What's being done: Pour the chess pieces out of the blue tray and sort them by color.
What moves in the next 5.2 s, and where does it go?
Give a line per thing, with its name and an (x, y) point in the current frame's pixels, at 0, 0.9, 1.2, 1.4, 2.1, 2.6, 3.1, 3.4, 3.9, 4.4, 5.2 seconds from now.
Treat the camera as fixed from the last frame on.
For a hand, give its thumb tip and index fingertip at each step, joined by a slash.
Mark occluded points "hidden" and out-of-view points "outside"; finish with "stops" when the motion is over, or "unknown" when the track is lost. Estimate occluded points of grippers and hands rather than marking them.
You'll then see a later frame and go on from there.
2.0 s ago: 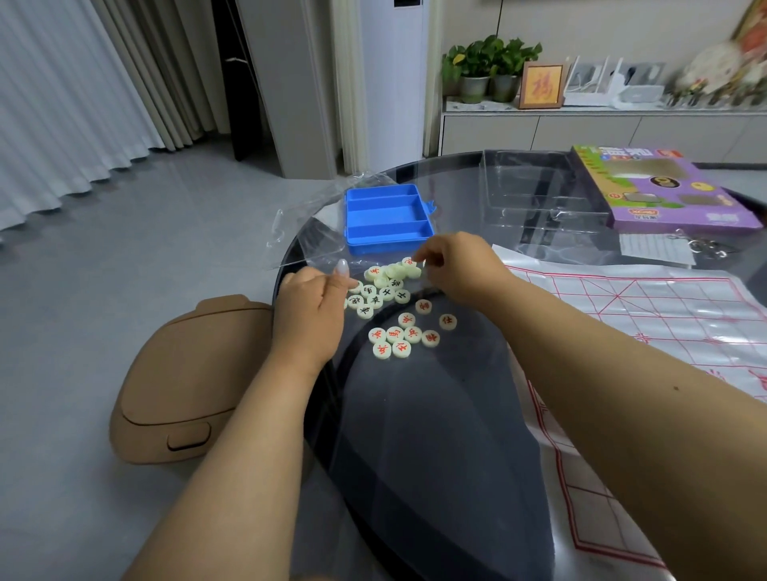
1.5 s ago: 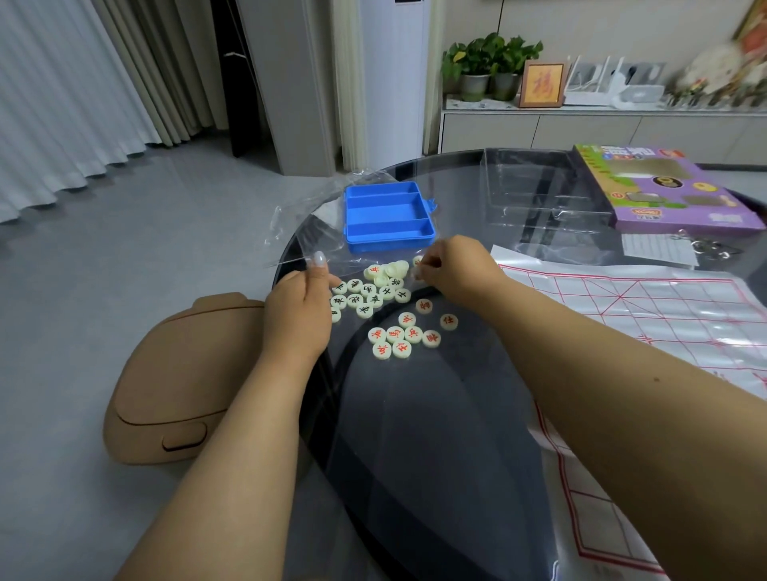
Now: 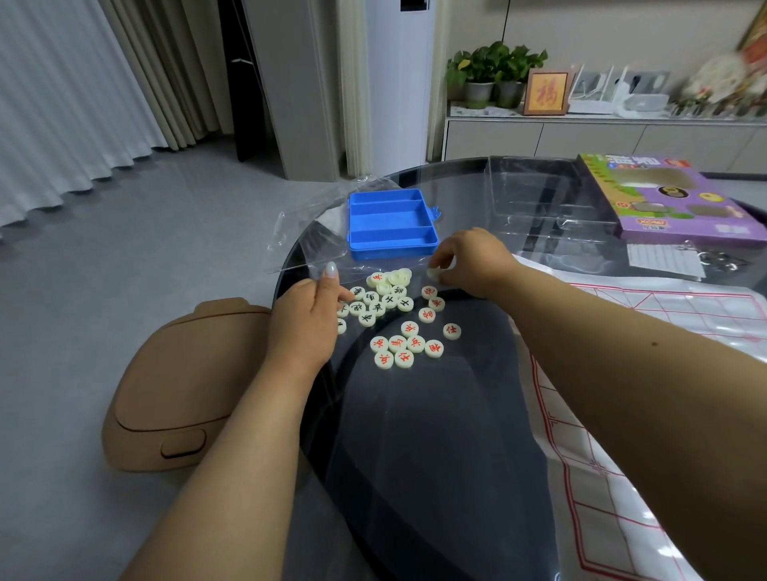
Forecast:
round chess piece with red character: (376, 279) (376, 279) (376, 279) (376, 279) (376, 279) (376, 279) (376, 279) (376, 279) (374, 273) (378, 269) (369, 328)
round chess piece with red character: (429, 292) (429, 292) (429, 292) (429, 292) (429, 292) (429, 292) (427, 296) (414, 313) stops
round chess piece with red character: hidden (481, 291) (481, 291) (481, 291) (465, 298) (453, 303) (460, 304) (453, 329) stops
round chess piece with black character: hidden (452, 278) (450, 278) (453, 272) (438, 275) stops
left hand: (325, 262)/(354, 294) (324, 262)/(355, 295) (324, 261)/(353, 294) (326, 261)/(354, 294) (355, 333)/(357, 301) (358, 308)/(356, 286) (359, 302)/(366, 292) (359, 302)/(366, 291) (379, 266)/(373, 251) (383, 271)/(383, 269) (365, 328)/(370, 312)
right hand: (431, 272)/(431, 264) (484, 252)/(446, 255) (452, 274)/(443, 268) (458, 262)/(445, 260) (441, 273)/(426, 260) (453, 279)/(433, 284) (445, 290)/(419, 292) (442, 315)/(417, 315) (397, 275)/(393, 261) (409, 276)/(410, 268) (453, 304)/(418, 298)

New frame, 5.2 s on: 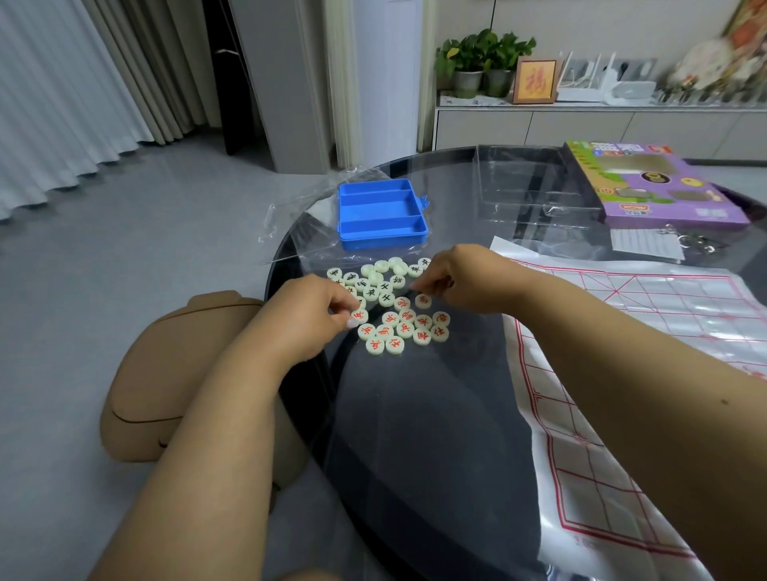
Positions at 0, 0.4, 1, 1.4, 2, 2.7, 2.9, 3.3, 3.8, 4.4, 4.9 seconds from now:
round chess piece with red character: hidden hidden (400, 267) (400, 267) (430, 277) (428, 286) (427, 288) (430, 294) stops
round chess piece with black character: hidden hidden hidden hidden (379, 277) (377, 279) (376, 278) (377, 278) (410, 266) (444, 281) (441, 288)
left hand: (355, 315)/(360, 300) (352, 302)/(365, 293) (375, 273)/(377, 263) (382, 278)/(385, 272) (383, 277)/(387, 270) (378, 280)/(386, 274) (376, 280)/(384, 271) (377, 279)/(384, 274) (404, 264)/(412, 262) (379, 296)/(379, 293) (372, 258)/(364, 261)
right hand: (441, 291)/(408, 285) (433, 303)/(396, 302) (410, 264)/(389, 256) (407, 268)/(395, 258) (426, 276)/(430, 269) (435, 283)/(427, 269) (428, 286)/(420, 276) (425, 286)/(421, 278) (407, 268)/(403, 261) (442, 285)/(433, 273) (422, 253)/(410, 242)

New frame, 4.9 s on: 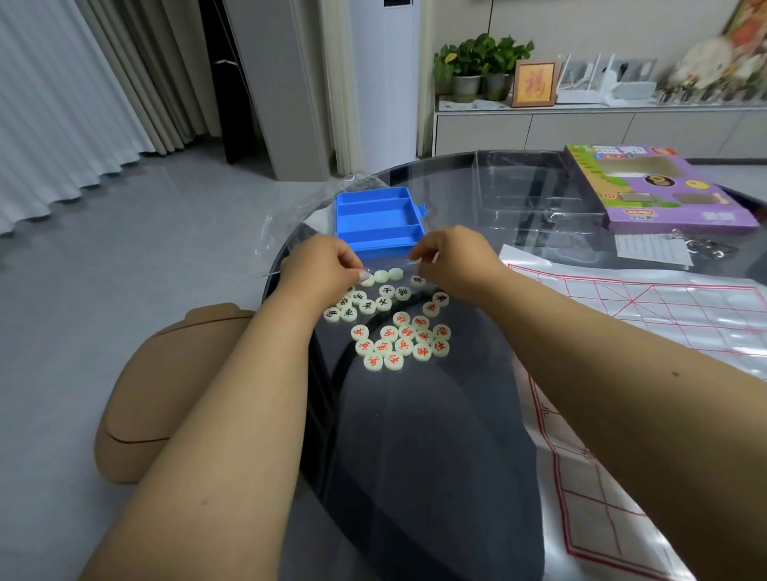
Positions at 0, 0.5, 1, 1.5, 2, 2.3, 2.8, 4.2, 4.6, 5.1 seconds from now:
round chess piece with black character: (367, 279) (365, 280) (362, 268) (376, 311) (375, 315) (375, 315) (375, 315) hidden hidden hidden
round chess piece with black character: (395, 274) (393, 276) (400, 267) (402, 293) stops
bunch of red-character chess pieces: hidden hidden hidden hidden hidden hidden hidden (381, 351) (388, 369) (394, 379)
bunch of red-character chess pieces: hidden hidden hidden hidden hidden hidden hidden (441, 345) (442, 356) (434, 370)
left hand: (370, 270)/(362, 273) (367, 281)/(371, 277) (361, 257)/(368, 260) (377, 296)/(380, 296) (319, 261)/(318, 278) (307, 263)/(324, 281) (339, 314)/(345, 292) (398, 365)/(385, 340) (410, 380)/(396, 357) (420, 386)/(420, 362)
right hand: (421, 264)/(408, 253) (396, 272)/(392, 265) (403, 260)/(398, 260) (412, 288)/(405, 286) (399, 270)/(372, 270) (379, 265)/(384, 267) (398, 264)/(375, 264) (442, 362)/(434, 330) (436, 360)/(435, 341) (439, 367)/(427, 352)

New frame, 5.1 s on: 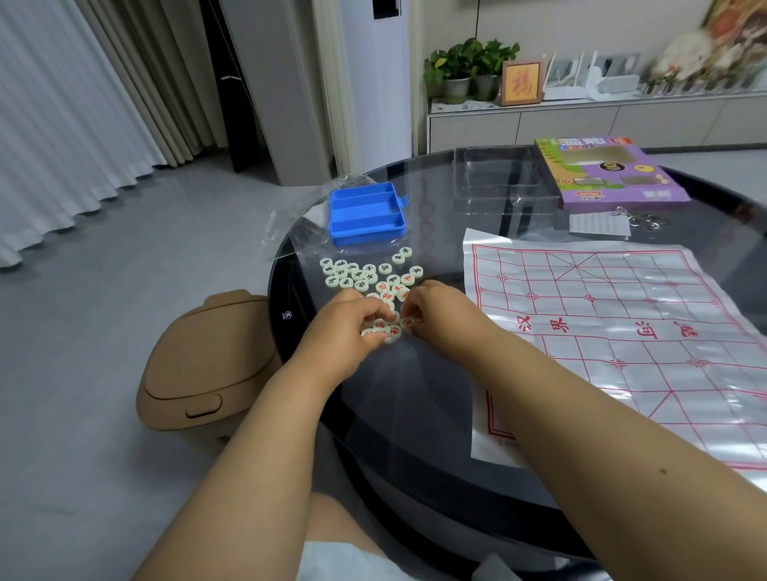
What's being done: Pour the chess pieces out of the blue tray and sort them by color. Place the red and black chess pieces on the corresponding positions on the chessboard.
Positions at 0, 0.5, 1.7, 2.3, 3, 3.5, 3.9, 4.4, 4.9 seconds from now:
bunch of red-character chess pieces: (375, 331) (375, 337) (392, 340) (557, 377) hidden hidden hidden hidden (548, 383)
bunch of red-character chess pieces: (407, 323) (402, 335) (535, 343) (609, 381) (614, 372) stops
bunch of red-character chess pieces: hidden hidden hidden hidden hidden (372, 325) (374, 325) (370, 325) (497, 327)
bunch of red-character chess pieces: hidden hidden hidden hidden hidden (402, 296) (400, 313) (395, 312) (556, 312)
left hand: (395, 336)/(395, 317) (395, 343)/(394, 321) (395, 341)/(402, 331) (564, 379)/(573, 363) (391, 326)/(375, 301) (389, 325)/(381, 316) (387, 321)/(382, 312) (381, 322)/(377, 313) (509, 328)/(502, 315)
right hand: (411, 322)/(403, 311) (398, 333)/(396, 314) (517, 341)/(512, 330) (588, 380)/(575, 365) (435, 325)/(424, 305) (403, 297)/(395, 289) (406, 312)/(393, 302) (412, 314)/(400, 294) (542, 317)/(542, 309)

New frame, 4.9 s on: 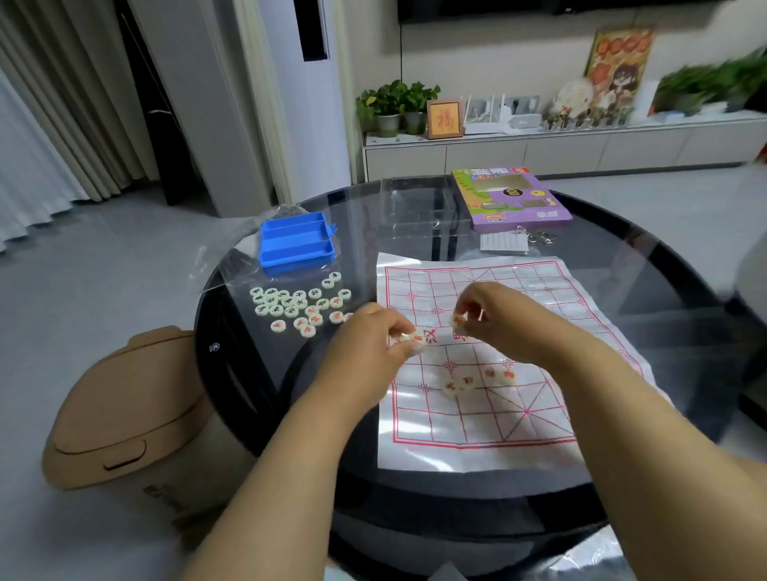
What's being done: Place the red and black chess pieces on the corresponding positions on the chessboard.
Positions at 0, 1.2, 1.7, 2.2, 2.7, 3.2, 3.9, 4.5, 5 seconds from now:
bunch of red-character chess pieces: (412, 338) hidden hidden hidden (459, 384) hidden hidden hidden hidden
bunch of red-character chess pieces: (461, 320) hidden hidden hidden (457, 361) (457, 361) hidden hidden hidden
bunch of red-character chess pieces: hidden (306, 326) (307, 328) (310, 337) (398, 336) (435, 377) (431, 380) hidden hidden
bunch of red-character chess pieces: hidden (344, 317) (335, 321) (328, 330) (452, 332) (477, 350) hidden hidden hidden
bunch of red-character chess pieces: hidden hidden hidden hidden (329, 303) (329, 303) (329, 303) (321, 316) (335, 326)
left hand: (422, 337)/(416, 327) (315, 332)/(294, 319) (314, 328)/(306, 315) (317, 337)/(312, 335) (414, 334)/(406, 328) (446, 372)/(441, 354) (321, 317)/(311, 308) (316, 333)/(308, 297) (313, 350)/(320, 313)
right hand: (451, 326)/(451, 318) (356, 320)/(355, 301) (333, 315)/(337, 303) (329, 323)/(328, 312) (450, 334)/(443, 329) (489, 344)/(466, 337) (391, 309)/(376, 293) (347, 329)/(317, 302) (352, 340)/(326, 316)

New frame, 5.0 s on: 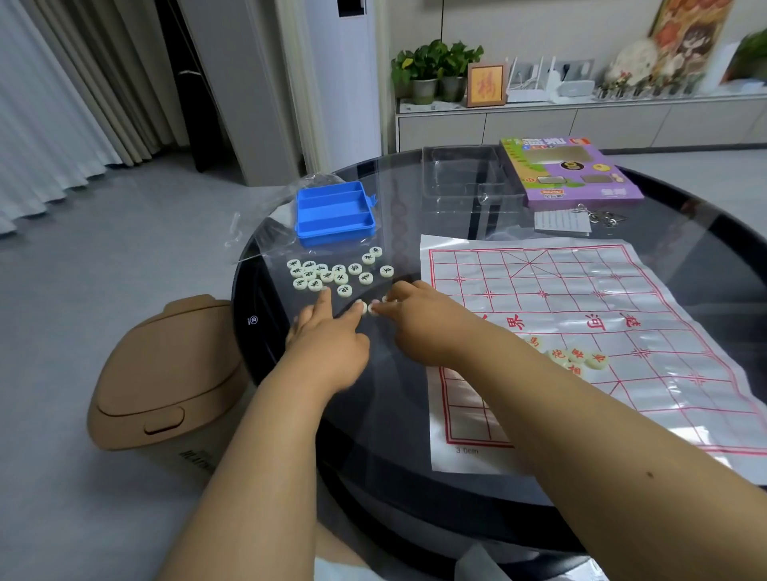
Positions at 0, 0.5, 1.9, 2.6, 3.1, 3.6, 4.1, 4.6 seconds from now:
round chess piece with red character: hidden (332, 330) (532, 410) hidden hidden hidden hidden hidden
round chess piece with black character: (387, 271) (387, 271) (387, 271) (387, 271) (387, 270) (444, 269) (504, 269) (511, 276)
bunch of red-character chess pieces: (379, 305) (384, 321) (571, 391) hidden hidden hidden hidden hidden
bunch of black-character chess pieces: hidden (345, 291) (345, 291) (344, 290) (343, 289) (344, 287) (368, 273) (490, 282)
left hand: (354, 330)/(361, 291) (357, 334)/(339, 304) (552, 413)/(538, 377) (404, 305)/(390, 289) (361, 286)/(338, 272) (350, 286)/(342, 279) (375, 272)/(369, 264) (496, 281)/(493, 272)
right hand: (395, 321)/(367, 294) (379, 330)/(370, 301) (564, 386)/(545, 369) (436, 311)/(430, 293) (374, 284)/(375, 258) (367, 283)/(360, 272) (507, 270)/(498, 265) (519, 275)/(508, 269)

